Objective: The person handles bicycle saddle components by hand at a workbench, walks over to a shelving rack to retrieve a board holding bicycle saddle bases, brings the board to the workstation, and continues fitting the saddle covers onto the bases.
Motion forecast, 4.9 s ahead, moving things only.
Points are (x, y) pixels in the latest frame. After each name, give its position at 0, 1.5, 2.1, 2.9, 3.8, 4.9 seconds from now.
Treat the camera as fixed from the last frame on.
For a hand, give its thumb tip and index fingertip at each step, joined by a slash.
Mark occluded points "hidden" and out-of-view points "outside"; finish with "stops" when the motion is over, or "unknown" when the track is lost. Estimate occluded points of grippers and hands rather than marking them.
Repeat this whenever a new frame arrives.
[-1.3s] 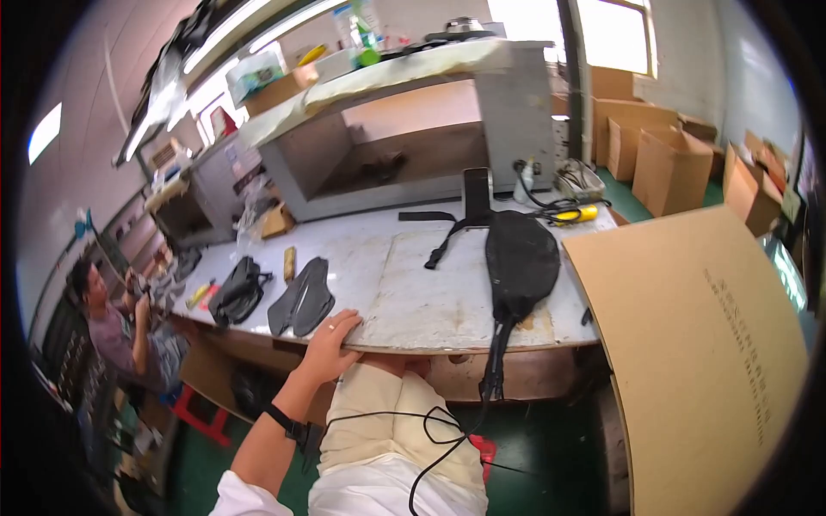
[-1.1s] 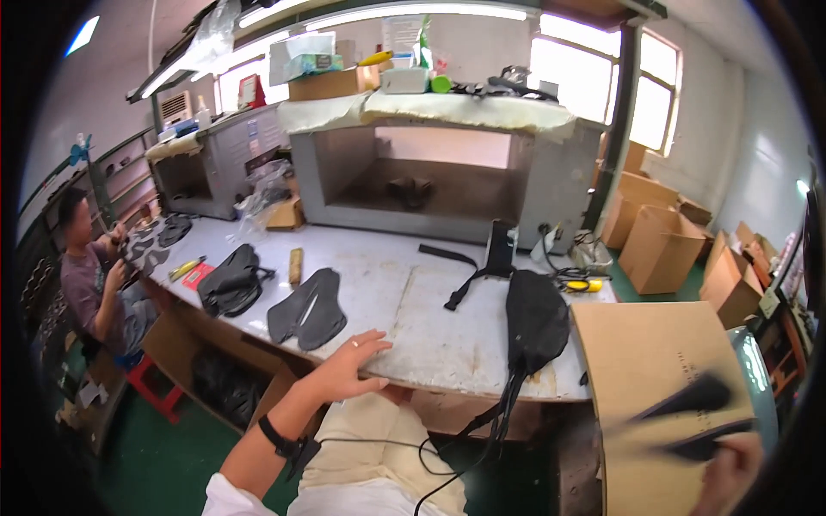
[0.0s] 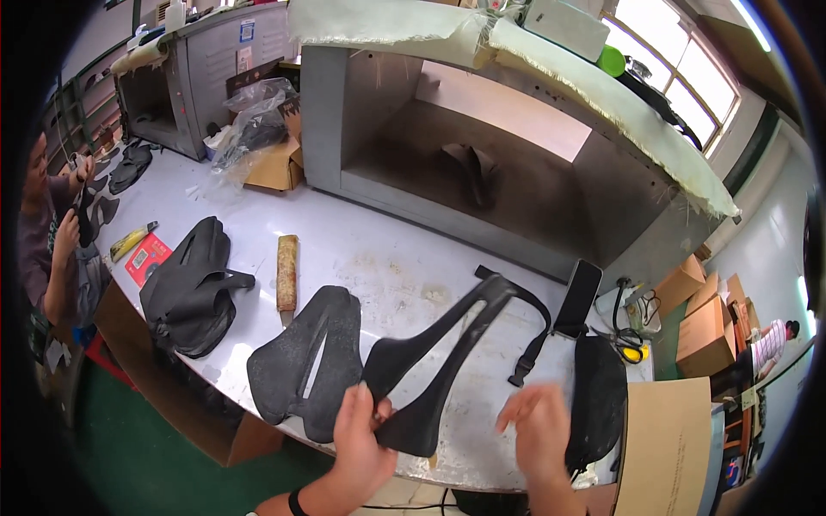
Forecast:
black molded saddle base with center slot: (429, 372) (447, 442) (447, 442) (447, 442) (447, 442) hidden
black saddle cover with white lettering: (310, 362) (310, 362) (317, 357) (226, 307) (399, 479) (457, 454)
left hand: (367, 388)/(379, 396) (378, 425)/(376, 410) (334, 426)/(334, 419) (198, 336)/(205, 336) (309, 449)/(345, 425) (419, 480)/(425, 430)
right hand: (531, 410)/(521, 393) (517, 513)/(518, 508) (461, 512)/(467, 498) (331, 454)/(333, 427) (487, 515)/(491, 508) (526, 465)/(531, 466)

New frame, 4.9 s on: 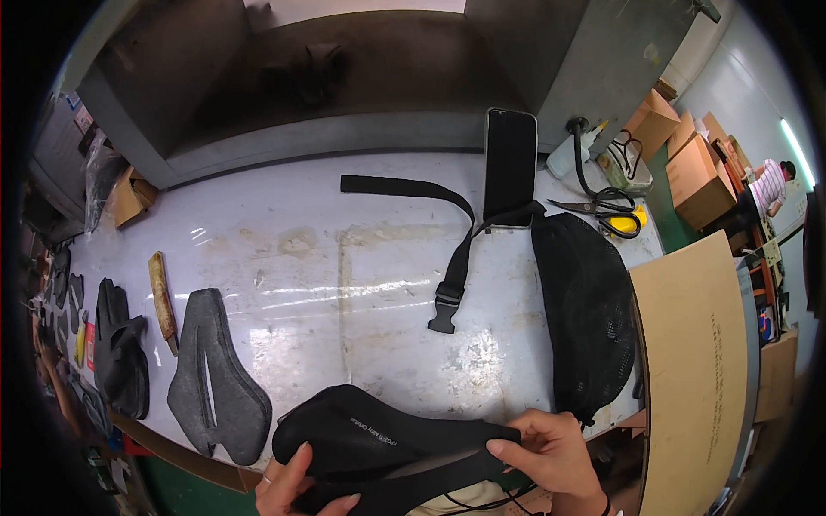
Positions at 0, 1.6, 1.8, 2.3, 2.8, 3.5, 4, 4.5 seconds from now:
black molded saddle base with center slot: hidden hidden hidden outside (439, 514) (527, 499) (585, 440) (571, 442)
black saddle cover with white lettering: (381, 454) (354, 446) (311, 482) outside outside outside (488, 510) (553, 507)
left hand: (345, 494)/(309, 445) (310, 473)/(255, 443) (247, 475)/(247, 440) outside (239, 458)/(224, 452) outside/(380, 513) outside/(423, 515) outside
right hand: (492, 444)/(500, 442) (476, 435)/(478, 431) (461, 471)/(444, 463) outside/(372, 477) outside (446, 481)/(420, 465) (547, 454)/(534, 458) (472, 507)/(464, 498)

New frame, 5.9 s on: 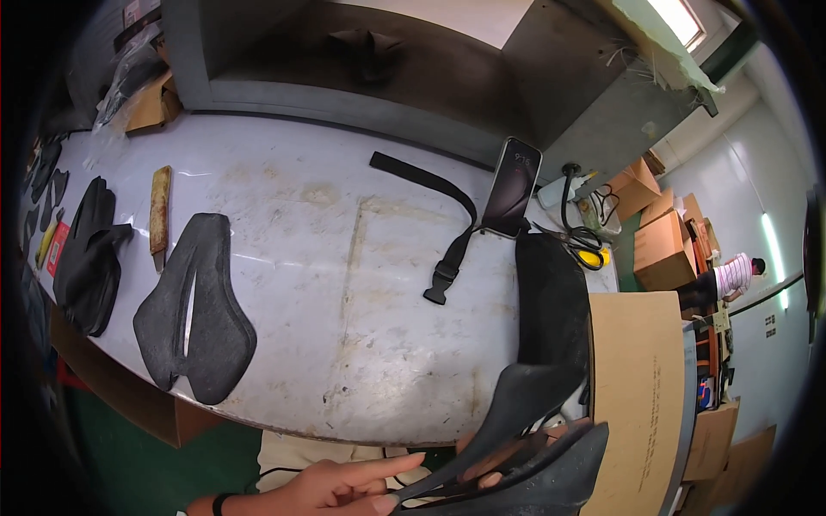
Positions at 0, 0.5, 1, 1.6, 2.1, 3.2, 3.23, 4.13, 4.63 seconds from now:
black molded saddle base with center slot: (523, 451) (521, 450) (511, 435) (450, 448) (452, 453) (433, 482) (434, 484) (405, 505) outside
black saddle cover with white lettering: (529, 470) (527, 462) (519, 453) (462, 456) (471, 448) (466, 503) (466, 504) hidden hidden
left hand: (397, 499)/(428, 463) (388, 503)/(419, 477) outside/(426, 480) (409, 448)/(379, 372) (399, 458)/(390, 382) (374, 489)/(389, 421) (375, 491)/(391, 422) outside/(423, 462) outside/(409, 500)
right hand: (440, 509)/(431, 494) outside/(451, 496) (474, 515)/(464, 486) (463, 509)/(438, 481) (473, 487)/(440, 468) (431, 475)/(456, 470) (435, 478)/(459, 472) outside/(415, 513) outside

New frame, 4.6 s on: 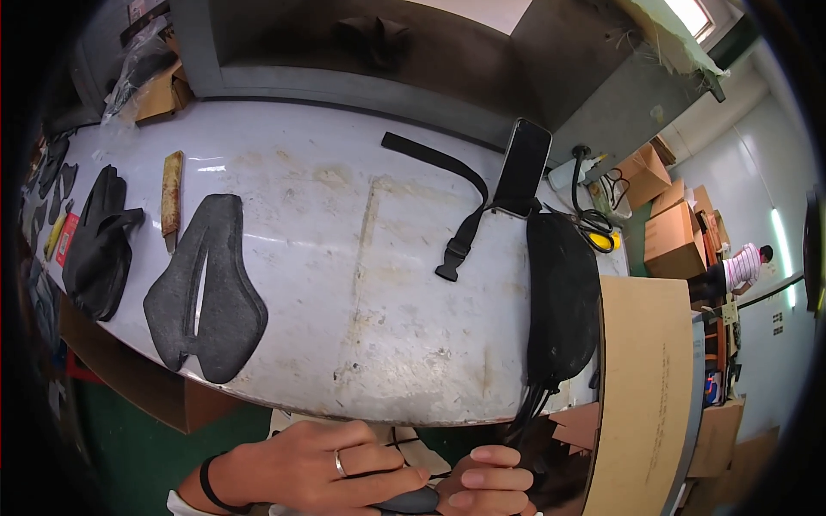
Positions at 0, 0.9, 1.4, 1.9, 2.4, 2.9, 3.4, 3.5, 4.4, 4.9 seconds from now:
black molded saddle base with center slot: (410, 502) (425, 477) (433, 463) (384, 440) (420, 449) (429, 465) (447, 477) (452, 480) (446, 462) (463, 470)
black saddle cover with white lettering: hidden (398, 433) (471, 447) (416, 434) (461, 433) (448, 448) (459, 465) (466, 468) (465, 440) (482, 452)
left hand: outside/(421, 474) (374, 453)/(329, 357) (397, 463)/(351, 405) (248, 515)/(326, 472) (344, 480)/(359, 410) (402, 483)/(437, 430) (413, 491)/(440, 456) (414, 493)/(442, 462) (397, 481)/(427, 440) (401, 505)/(435, 461)
right hand: outside/(441, 505) (490, 450)/(462, 434) (453, 478)/(438, 468) (442, 401)/(427, 415) (447, 423)/(432, 415) (442, 443)/(425, 422) (436, 451)/(433, 435) (441, 462)/(435, 443) (419, 466)/(419, 442) (451, 481)/(453, 451)

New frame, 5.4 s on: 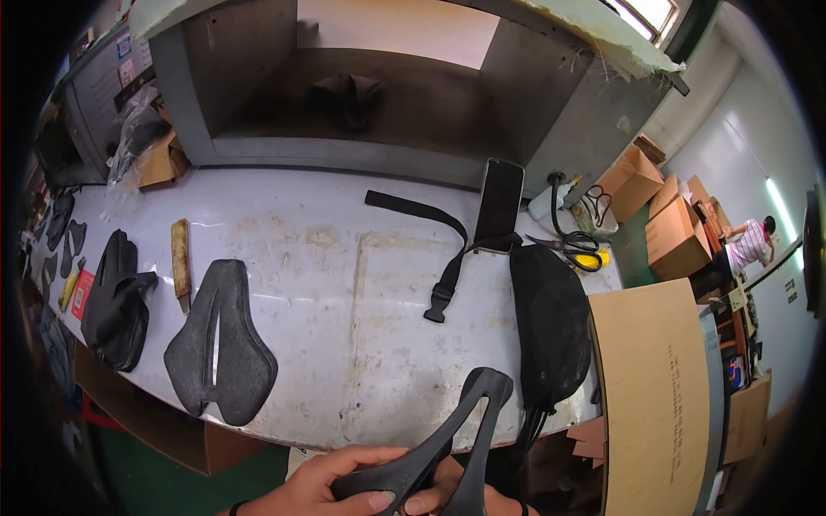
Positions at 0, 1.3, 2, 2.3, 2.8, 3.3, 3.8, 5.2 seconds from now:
black molded saddle base with center slot: (441, 467) (429, 451) (400, 405) (385, 396) (375, 383) (359, 383) (418, 442) hidden
black saddle cover with white lettering: (436, 471) (420, 449) (404, 398) (385, 388) (375, 377) (360, 376) (414, 447) (325, 458)
left hand: (390, 496)/(401, 450) (386, 486)/(376, 430) (373, 449)/(346, 394) (357, 445)/(317, 390) (361, 458)/(310, 412) (355, 425)/(321, 377) (371, 491)/(364, 414) (388, 487)/(381, 424)
right hand: (436, 514)/(428, 497) (423, 497)/(421, 461) (420, 476)/(411, 515) (411, 475)/outside (409, 484)/outside outside/(385, 462) (505, 469)/(457, 450) (389, 459)/(395, 468)

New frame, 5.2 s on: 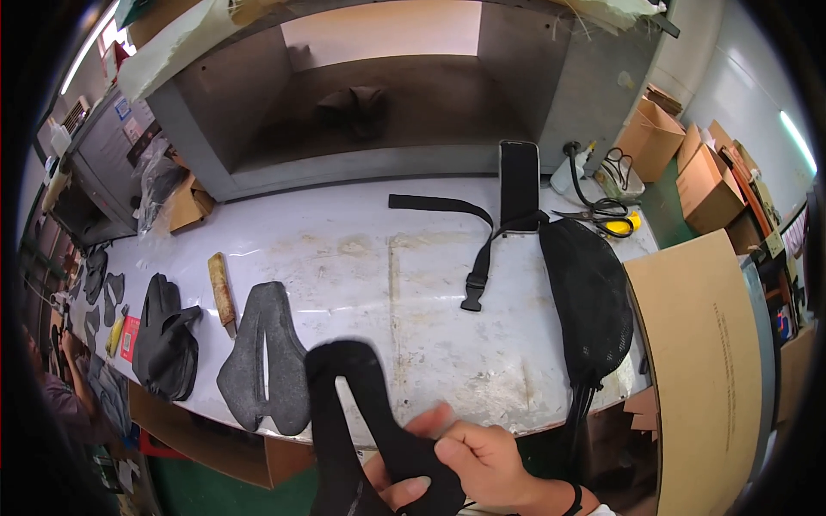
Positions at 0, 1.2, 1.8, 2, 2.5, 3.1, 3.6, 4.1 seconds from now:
black saddle cover with white lettering: (374, 451) (419, 458) (348, 467) (349, 459) (368, 463) (373, 468) (368, 472) (366, 453)
left hand: (432, 473)/(426, 415) (396, 434)/(405, 399) (361, 428)/(391, 414) (357, 403)/(416, 426) (354, 405)/(406, 409) (411, 445)/(416, 407) (393, 405)/(417, 408) (344, 401)/(392, 416)
right hand: (435, 447)/(442, 456) (444, 459)/(443, 453) (435, 468)/(434, 478) (422, 446)/(441, 451) (421, 432)/(426, 443) (443, 419)/(442, 436) (423, 424)/(419, 438) (428, 481)/(416, 495)

